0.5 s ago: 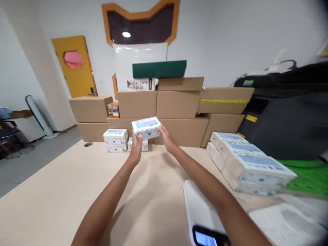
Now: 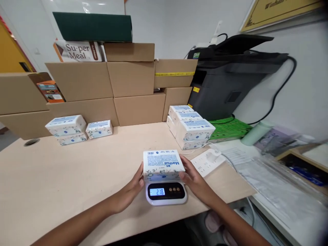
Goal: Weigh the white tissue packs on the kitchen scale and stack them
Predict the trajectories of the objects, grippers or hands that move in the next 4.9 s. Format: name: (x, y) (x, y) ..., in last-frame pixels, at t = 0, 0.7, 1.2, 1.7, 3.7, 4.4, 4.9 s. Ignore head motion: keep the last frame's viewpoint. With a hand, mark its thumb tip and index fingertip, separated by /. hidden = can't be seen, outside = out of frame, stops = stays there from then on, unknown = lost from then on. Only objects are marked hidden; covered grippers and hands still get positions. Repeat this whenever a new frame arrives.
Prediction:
white tissue pack: (163, 165) (166, 158) (167, 158) (167, 157) (156, 131) (161, 122) (161, 120)
left hand: (144, 179)/(148, 161) (148, 172)/(150, 152) (151, 174)/(150, 152) (135, 161)/(136, 150) (144, 126)/(138, 121) (155, 127)/(157, 121) (155, 126)/(157, 120)
right hand: (179, 170)/(176, 153) (185, 159)/(173, 143) (185, 159)/(172, 145) (191, 149)/(182, 134) (161, 135)/(168, 119) (188, 137)/(197, 126) (191, 138)/(198, 127)

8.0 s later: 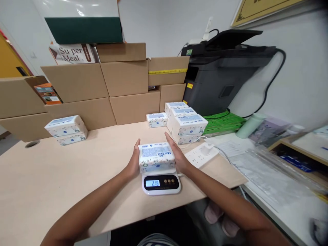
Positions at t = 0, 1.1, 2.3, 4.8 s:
white tissue pack: (156, 157) (164, 159) (158, 114) (158, 114)
left hand: (134, 142)/(140, 138) (137, 143)/(139, 139) (134, 156)/(143, 151) (97, 128)/(98, 126)
right hand: (171, 139)/(165, 131) (188, 143)/(181, 135) (202, 161)/(193, 153) (125, 123)/(123, 113)

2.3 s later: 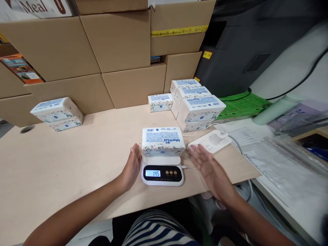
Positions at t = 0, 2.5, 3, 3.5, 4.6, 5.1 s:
white tissue pack: (54, 110) (54, 110) (54, 110) (29, 105) (162, 141) (164, 143)
left hand: (130, 147)/(141, 139) (86, 113)/(88, 110) (21, 117)/(18, 118) outside/(6, 101) (147, 153)/(150, 136) unknown
right hand: (210, 154)/(199, 142) (120, 107)/(117, 94) (79, 100)/(96, 99) (15, 94)/(39, 92) (178, 130)/(172, 116) (178, 129)/(171, 126)

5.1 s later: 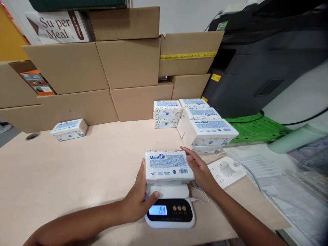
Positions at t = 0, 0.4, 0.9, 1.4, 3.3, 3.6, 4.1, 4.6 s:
white tissue pack: (169, 167) (168, 167) (171, 166) (171, 166) (159, 132) (165, 130) (167, 128) (168, 128)
right hand: (186, 154)/(178, 148) (198, 148)/(188, 139) (208, 145)/(192, 139) (208, 145)/(190, 142) (169, 145)/(167, 131) (211, 148)/(219, 138) (212, 168)/(235, 164) (207, 165)/(220, 157)

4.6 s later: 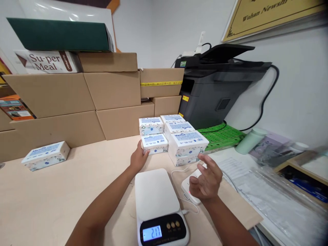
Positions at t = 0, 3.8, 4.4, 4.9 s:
white tissue pack: (155, 143) (155, 153) stops
white tissue pack: (46, 156) (160, 183) stops
left hand: (147, 150)/(140, 140) (134, 183)/(137, 169) (134, 184)/(142, 171) (133, 183)/(142, 170)
right hand: (189, 175)/(195, 166) (188, 164)/(171, 159) (186, 166)/(173, 162) (188, 166)/(176, 161)

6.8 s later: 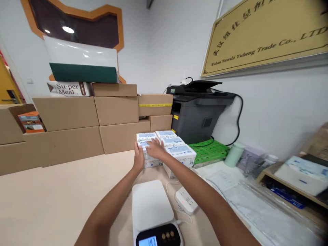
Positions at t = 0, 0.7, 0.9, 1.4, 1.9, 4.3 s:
white tissue pack: (149, 151) (153, 147) (153, 147) (153, 147) (153, 147) (158, 191)
left hand: (140, 143)/(137, 139) (122, 177)/(133, 175) (123, 184)/(133, 181) (127, 182)/(135, 179) (137, 152)/(139, 157) unknown
right hand: (146, 147)/(146, 141) (140, 196)/(141, 169) (164, 188)/(164, 174) (173, 180)/(176, 165) (164, 176)/(163, 168) (176, 173)/(163, 168)

